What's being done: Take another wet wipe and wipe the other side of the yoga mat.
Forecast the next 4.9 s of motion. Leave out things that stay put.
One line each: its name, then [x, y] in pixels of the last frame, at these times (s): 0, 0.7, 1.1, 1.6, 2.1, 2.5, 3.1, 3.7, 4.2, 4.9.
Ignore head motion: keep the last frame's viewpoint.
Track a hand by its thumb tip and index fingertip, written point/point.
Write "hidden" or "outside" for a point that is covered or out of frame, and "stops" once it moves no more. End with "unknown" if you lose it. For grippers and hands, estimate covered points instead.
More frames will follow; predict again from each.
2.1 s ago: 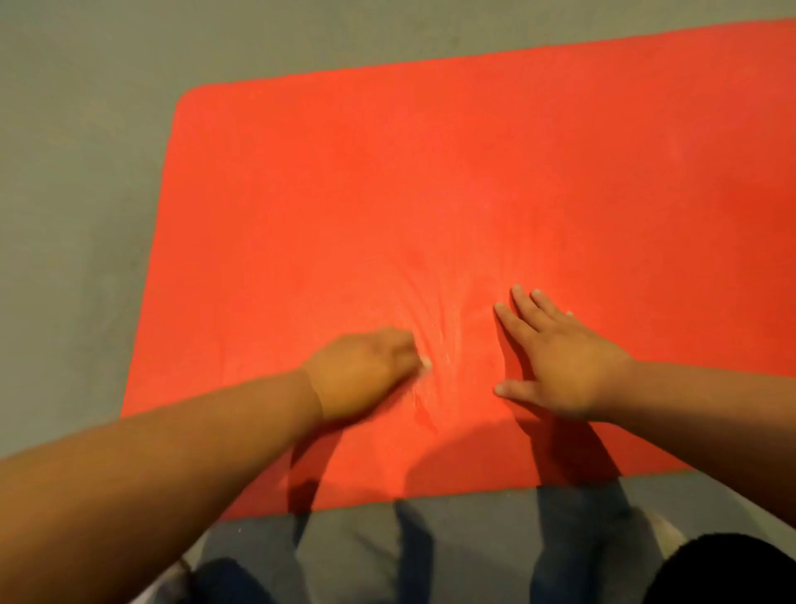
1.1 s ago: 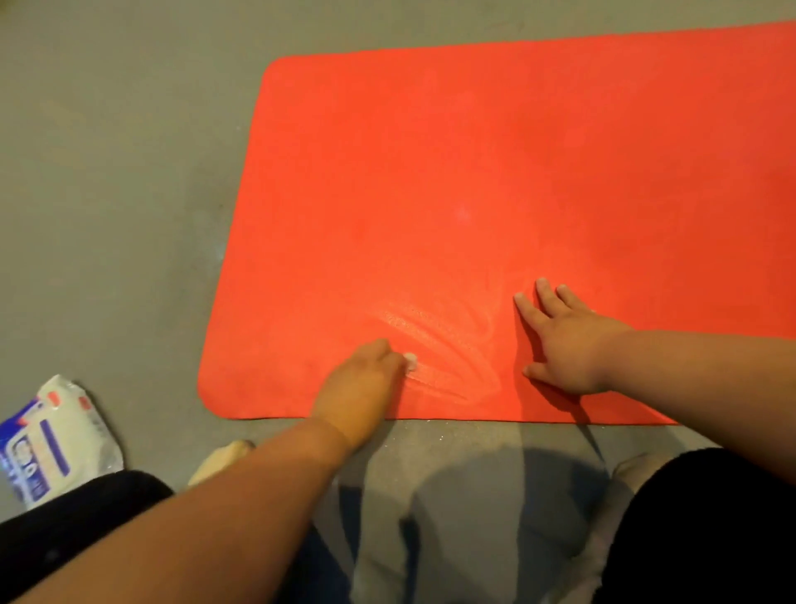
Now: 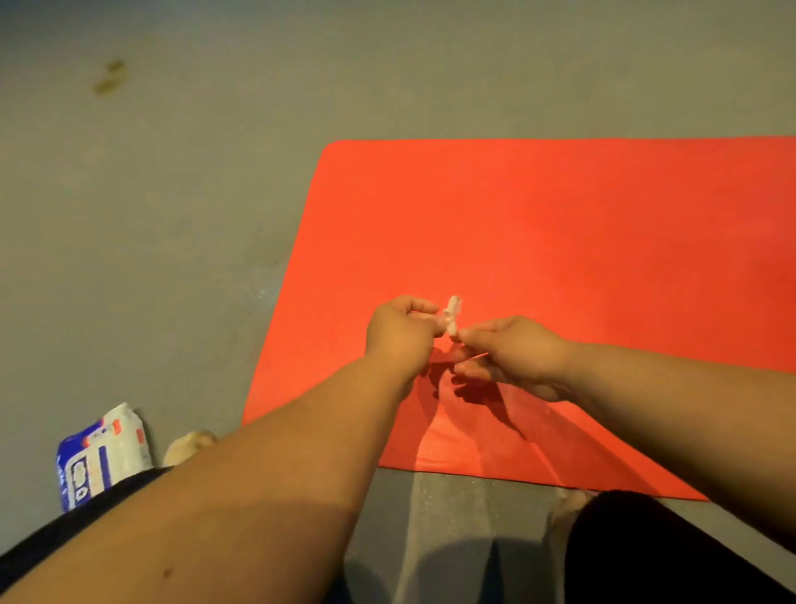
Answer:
small crumpled white wet wipe: [451, 315] [527, 275] [515, 291] [523, 284] [510, 242] [520, 218] [448, 245] [420, 251] [411, 238] [468, 185]
left hand: [445, 327]/[441, 318] [429, 301]/[428, 261] [398, 325]/[419, 259] [394, 320]/[421, 258] [362, 276]/[393, 217] [351, 274]/[394, 218] [350, 273]/[394, 213] [345, 246]/[385, 193] [330, 258]/[372, 196] [325, 252]/[335, 189]
right hand: [456, 339]/[451, 348] [527, 267]/[539, 278] [517, 287]/[519, 288] [532, 278]/[529, 282] [517, 240]/[519, 245] [522, 213]/[526, 221] [455, 251]/[449, 251] [430, 250]/[425, 250] [418, 240]/[412, 240] [472, 181]/[477, 188]

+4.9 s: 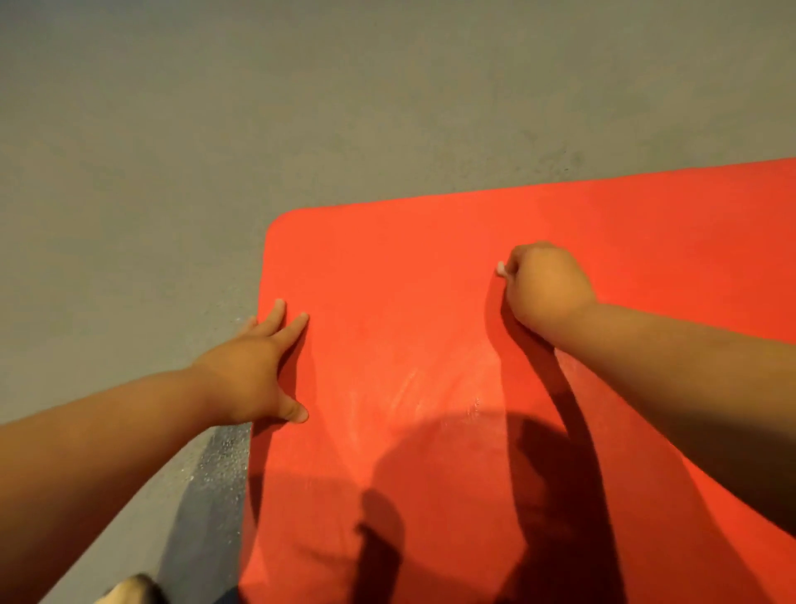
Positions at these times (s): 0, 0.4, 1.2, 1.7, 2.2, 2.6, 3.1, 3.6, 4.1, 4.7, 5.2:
small crumpled white wet wipe: [502, 269] [426, 324] [306, 409] [292, 431] [297, 406] [322, 304] [372, 349] [303, 406] [349, 356] [293, 385] [266, 393]
left hand: [305, 424]/[300, 302] [299, 424]/[287, 297] [271, 412]/[289, 301] [266, 406]/[276, 288] [265, 406]/[268, 284] [264, 403]/[262, 280] [262, 405]/[264, 281] [266, 407]/[282, 300] [337, 398]/[350, 372] [282, 387]/[280, 398] [253, 391]/[270, 398]
right hand: [510, 266]/[515, 271] [440, 329]/[428, 322] [320, 414]/[304, 406] [302, 431]/[296, 436] [313, 412]/[301, 419] [336, 308]/[332, 310] [387, 360]/[383, 356] [307, 412]/[297, 403] [390, 370]/[376, 346] [326, 406]/[361, 330] [307, 412]/[364, 331]

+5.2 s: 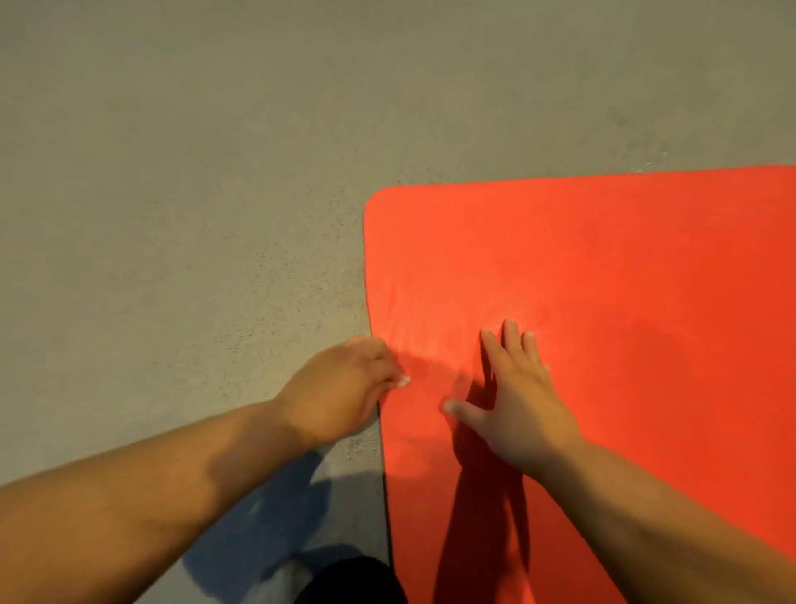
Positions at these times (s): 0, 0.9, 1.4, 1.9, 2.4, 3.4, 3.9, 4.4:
small crumpled white wet wipe: [403, 381] [388, 234] [385, 268] [412, 186] [450, 187] [527, 190] [551, 196] [521, 213]
left hand: [397, 380]/[400, 385] [387, 226]/[381, 224] [385, 261]/[376, 265] [407, 177]/[406, 178] [431, 198]/[434, 198] [393, 241]/[390, 188] [391, 240]/[392, 192] [371, 233]/[382, 197]
right hand: [440, 399]/[485, 318] [435, 367]/[472, 308] [479, 294]/[486, 269] [503, 298]/[546, 214] [499, 296]/[545, 205] [531, 190]/[526, 188] [556, 190]/[552, 196] [524, 211]/[519, 212]

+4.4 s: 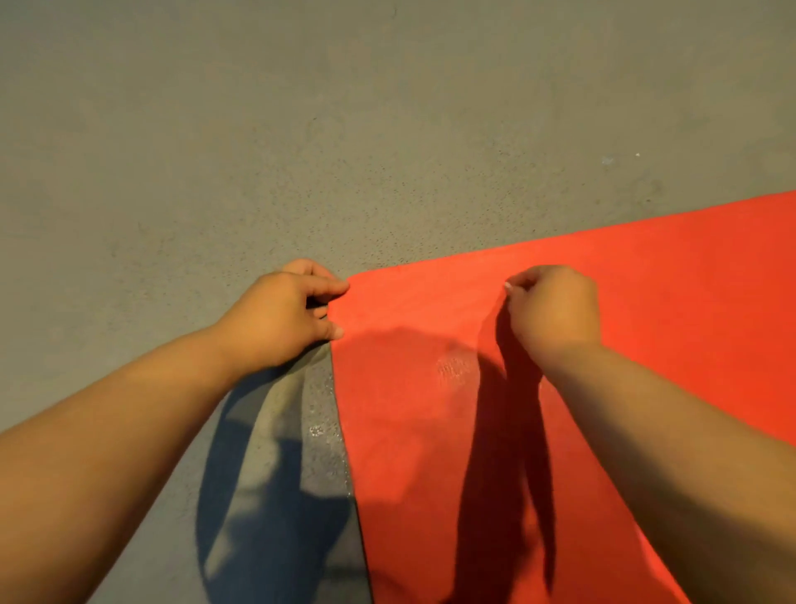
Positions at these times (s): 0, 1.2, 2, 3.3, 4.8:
small crumpled white wet wipe: [509, 288] [502, 397] [607, 323] [669, 250] [665, 218]
left hand: [337, 334]/[346, 287] [475, 426]/[496, 304] [465, 426]/[499, 295] [475, 411]/[470, 284] [554, 379]/[558, 257]
right hand: [512, 288]/[506, 286] [509, 396]/[493, 388] [627, 335]/[605, 318] [681, 253]/[671, 250] [689, 225]/[668, 221]

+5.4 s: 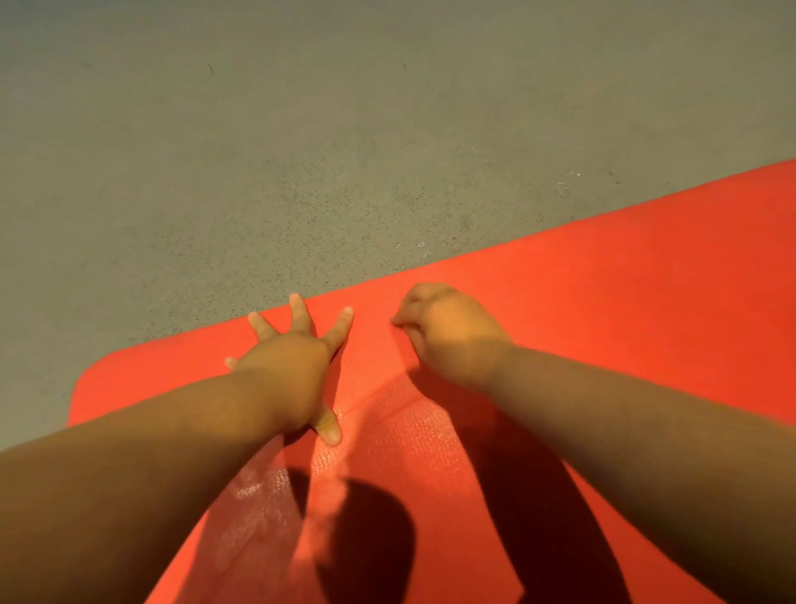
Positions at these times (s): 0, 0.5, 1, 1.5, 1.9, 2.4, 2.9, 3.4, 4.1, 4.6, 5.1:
small crumpled white wet wipe: hidden hidden [520, 320] [542, 334] [509, 404] [529, 411] [553, 448] [589, 470] outside outside outside
left hand: [336, 443]/[345, 298] [335, 444]/[348, 314] [359, 469]/[375, 326] [355, 466]/[373, 335] [355, 460]/[364, 368] [386, 525]/[382, 430] outside/[414, 515] outside outside outside outside
right hand: [415, 328]/[400, 322] [467, 321]/[451, 314] [532, 327]/[517, 325] [561, 347]/[542, 340] [526, 418]/[504, 411] [551, 426]/[532, 416] [584, 465]/[560, 451] [612, 487]/[594, 473] outside/[560, 597] outside outside

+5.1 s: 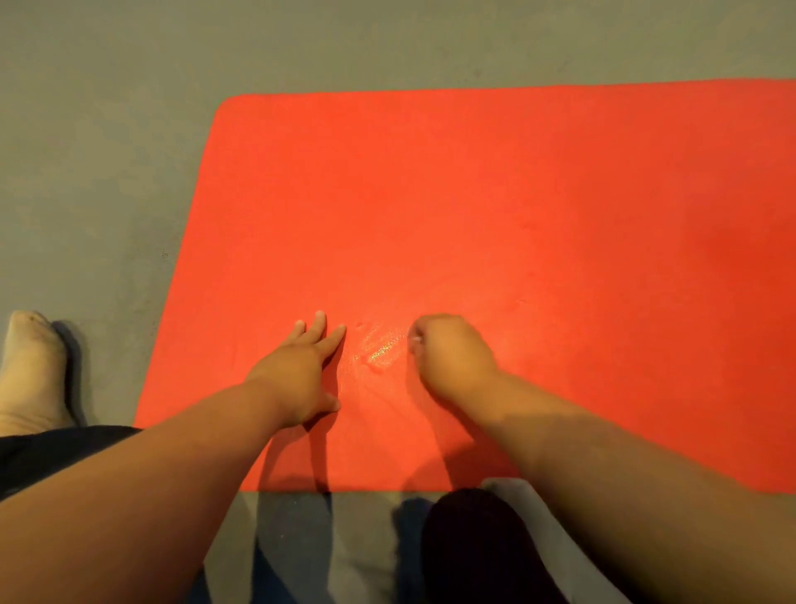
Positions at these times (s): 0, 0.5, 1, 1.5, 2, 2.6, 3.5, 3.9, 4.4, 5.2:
small crumpled white wet wipe: [415, 340] [362, 403] hidden hidden hidden [430, 487] [589, 460] [498, 460] [510, 459] [481, 435]
left hand: [342, 402]/[342, 313] [315, 444]/[324, 356] [307, 457]/[318, 371] [305, 465]/[317, 374] [305, 466]/[316, 374] [301, 460]/[313, 377] [407, 476]/[405, 387] [404, 472]/[404, 385] [405, 475]/[405, 385] [409, 478]/[407, 387]
right hand: [424, 337]/[421, 338] [373, 395]/[368, 393] [370, 437]/[359, 432] [363, 460]/[352, 455] [375, 471]/[365, 462] [443, 490]/[430, 483] [603, 470]/[586, 461] [519, 460]/[503, 457] [528, 461]/[515, 454] [493, 436]/[478, 428]

